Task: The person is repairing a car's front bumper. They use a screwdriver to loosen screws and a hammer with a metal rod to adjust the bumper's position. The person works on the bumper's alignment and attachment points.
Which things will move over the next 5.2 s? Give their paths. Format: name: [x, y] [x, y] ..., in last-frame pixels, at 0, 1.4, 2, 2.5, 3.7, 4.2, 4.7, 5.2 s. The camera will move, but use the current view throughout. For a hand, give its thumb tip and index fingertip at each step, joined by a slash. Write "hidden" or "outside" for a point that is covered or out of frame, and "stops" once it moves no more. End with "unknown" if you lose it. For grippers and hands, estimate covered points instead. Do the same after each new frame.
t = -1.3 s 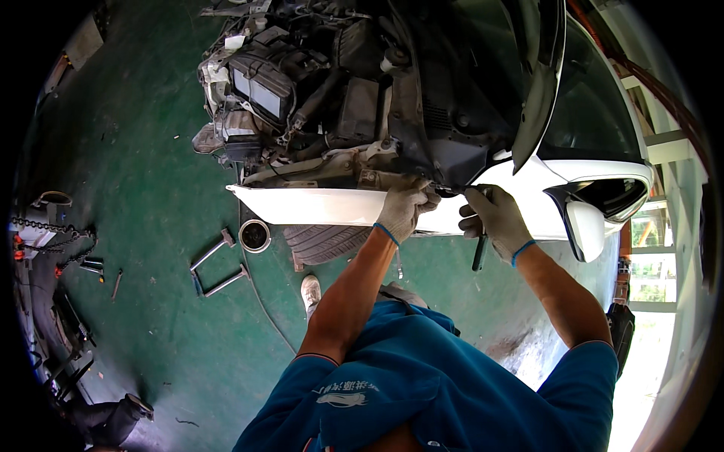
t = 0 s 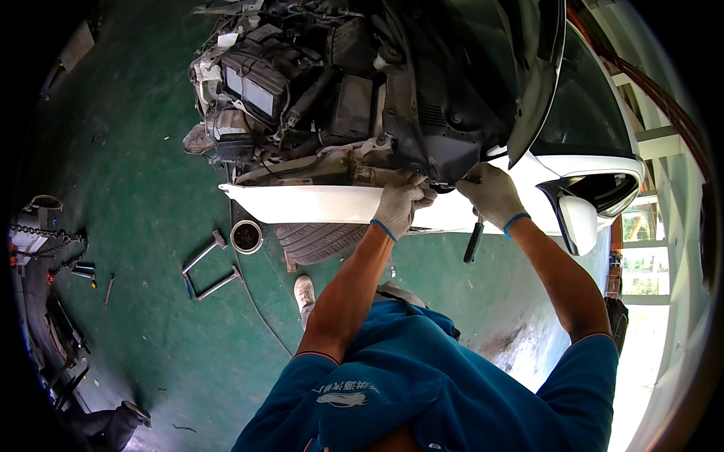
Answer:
screwdriver: [449, 186] [460, 193] [458, 192] [454, 191] [461, 194] [458, 192] [461, 281] [427, 338]
ratchet wrench with dark handle: [474, 240] hidden hidden hidden hidden hidden [481, 324] [400, 341]
left hand: [420, 195]/[426, 175] [421, 197]/[426, 177] [421, 198]/[426, 176] [422, 198]/[428, 176] [420, 202]/[427, 177] [418, 193]/[425, 175] [403, 191]/[401, 173] [381, 147]/[365, 125]
right hand: [469, 190]/[473, 182] [472, 209]/[469, 191] [467, 202]/[463, 186] [459, 203]/[459, 190] [470, 210]/[463, 186] [473, 209]/[466, 187] [478, 303]/[477, 286] [437, 348]/[436, 345]

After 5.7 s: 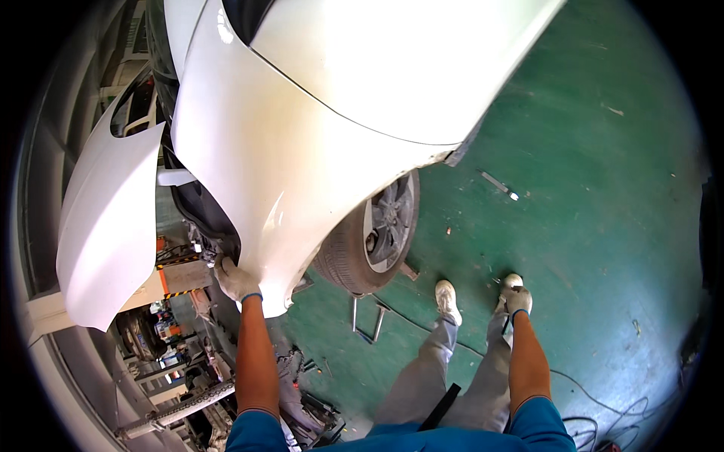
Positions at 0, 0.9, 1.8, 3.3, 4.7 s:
white fender panel: [277, 181] [277, 181] [311, 254] [307, 274] [285, 279]
screwdriver: [506, 285] [480, 264] stops
ratchet wrench with dark handle: [508, 320] [472, 290] stops
left hand: [224, 260]/[221, 255] [239, 258]/[231, 254] [267, 312]/[259, 302] [269, 313]/[265, 301] [269, 310]/[272, 298]
right hand: [506, 291]/[511, 288] [363, 252]/[355, 247] [245, 258]/[241, 255] [246, 252]/[246, 243] [246, 291]/[248, 289]

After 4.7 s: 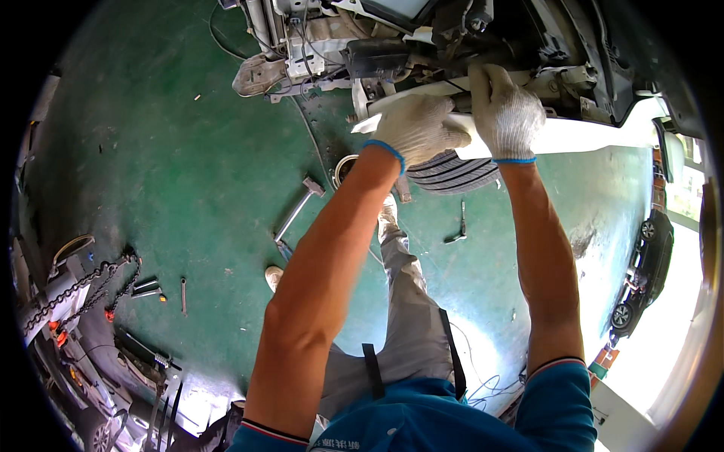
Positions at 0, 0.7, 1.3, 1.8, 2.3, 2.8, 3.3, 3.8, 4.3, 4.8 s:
white fender panel: [543, 136] [551, 137] [550, 135] [533, 135] [515, 135] [493, 136] [491, 154] [488, 149] [495, 150] [478, 142]
left hand: [461, 136]/[442, 117] [467, 131]/[440, 116] [463, 133]/[450, 111] [462, 107]/[454, 95] [454, 154]/[449, 133] [360, 108]/[355, 87] [398, 159]/[393, 134] [409, 146]/[402, 114] [459, 138]/[458, 116] [440, 146]/[432, 121]
right hand: [474, 73]/[481, 76] [467, 73]/[476, 73] [475, 69]/[480, 74] [475, 83]/[487, 87] [473, 65]/[482, 61] [518, 78]/[520, 67] [522, 95]/[520, 85] [533, 108]/[532, 91] [514, 92]/[514, 80] [483, 88]/[483, 79]

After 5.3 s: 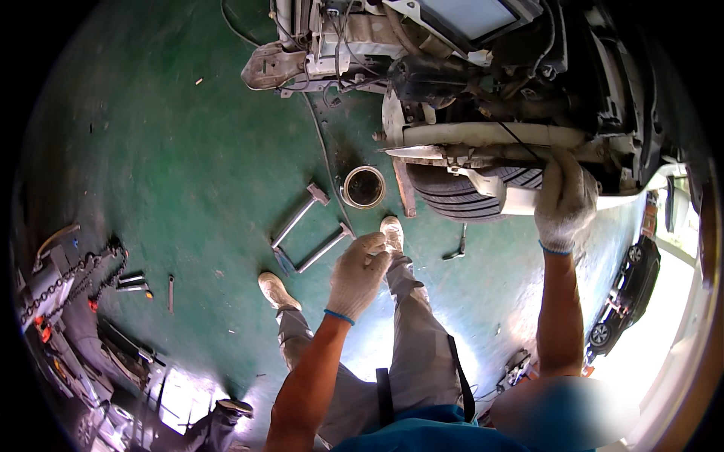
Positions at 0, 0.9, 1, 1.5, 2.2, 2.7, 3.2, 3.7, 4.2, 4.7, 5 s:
white fender panel: [518, 199] [591, 223] [532, 191] [564, 203] stops
club hammer with steel pipe handle: [297, 216] [297, 216] [297, 216] [297, 216] [284, 217] [394, 137] [460, 134] [463, 143] [459, 138] [464, 134] [463, 131]
chisel-peen body hammer: [326, 247] [326, 247] [326, 247] [326, 247] [306, 266] [322, 305] [322, 223] [458, 267] [503, 226] [511, 275] [517, 258]
left hand: [384, 253]/[379, 237] [483, 171]/[479, 150] [470, 169]/[468, 150] [333, 205]/[334, 191] [282, 222]/[279, 221] [416, 127]/[399, 120] [486, 147]/[468, 149] [477, 162]/[462, 154] [469, 169]/[458, 161] [473, 163]/[458, 159] [472, 162]/[457, 158]
right hand: [558, 159]/[557, 145] [563, 164]/[576, 165] [567, 205]/[567, 196] [288, 283]/[295, 286] [276, 266]/[278, 263] [299, 282]/[298, 275] [301, 199]/[304, 195] [419, 235]/[428, 237] [471, 212]/[480, 222] [475, 234]/[476, 246] [476, 240]/[478, 248]

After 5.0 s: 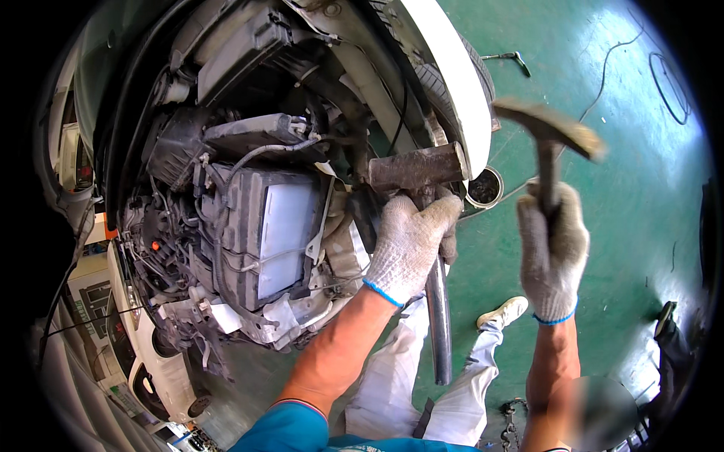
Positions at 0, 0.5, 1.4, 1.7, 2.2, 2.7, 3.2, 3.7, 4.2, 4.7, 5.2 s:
club hammer with steel pipe handle: [432, 249] [435, 252] [432, 221] [441, 210] [448, 212] [451, 213] [445, 212] [443, 213] [441, 215] [408, 219] [386, 247]
chisel-peen body hammer: [549, 181] [558, 179] [529, 205] [515, 194] [521, 189] [517, 191] [537, 188] [553, 199] [518, 191] [540, 242] [527, 297]
left hand: [454, 203]/[454, 217] [459, 204]/[456, 218] [459, 163]/[454, 169] [469, 163]/[463, 176] [477, 165]/[471, 175] [480, 166]/[474, 179] [474, 171]/[469, 185] [472, 174]/[468, 189] [472, 180]/[467, 193] [438, 177]/[435, 190] [419, 178]/[426, 190]
right hand: [532, 200]/[539, 185] [531, 195]/[535, 188] [535, 210]/[517, 193] [513, 200]/[506, 187] [510, 208]/[511, 190] [518, 203]/[511, 188] [525, 202]/[519, 181] [526, 211]/[514, 195] [511, 204]/[506, 192] [542, 271]/[541, 264] [503, 297]/[490, 291]

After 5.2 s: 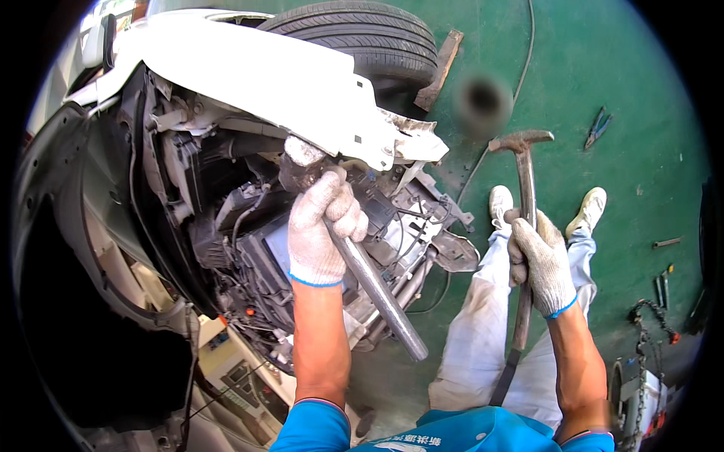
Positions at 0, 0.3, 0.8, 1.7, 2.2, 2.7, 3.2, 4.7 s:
club hammer with steel pipe handle: [345, 243] [348, 259] [336, 264] [391, 253] [394, 253] [395, 244] [394, 248] [345, 246]
chisel-peen body hammer: [528, 215] [513, 194] [440, 199] [467, 181] [437, 181] [455, 169] [448, 172] [418, 193]
left hand: [325, 176]/[339, 179] [325, 184]/[341, 184] [316, 187]/[337, 182] [378, 196]/[381, 208] [389, 196]/[390, 212] [389, 197]/[391, 209] [389, 197]/[393, 207] [332, 183]/[339, 190]
right hand: [519, 220]/[508, 218] [506, 236]/[506, 210] [426, 227]/[429, 227] [454, 208]/[456, 197] [438, 213]/[444, 186] [438, 210]/[450, 191] [436, 211]/[447, 189] [409, 215]/[419, 211]

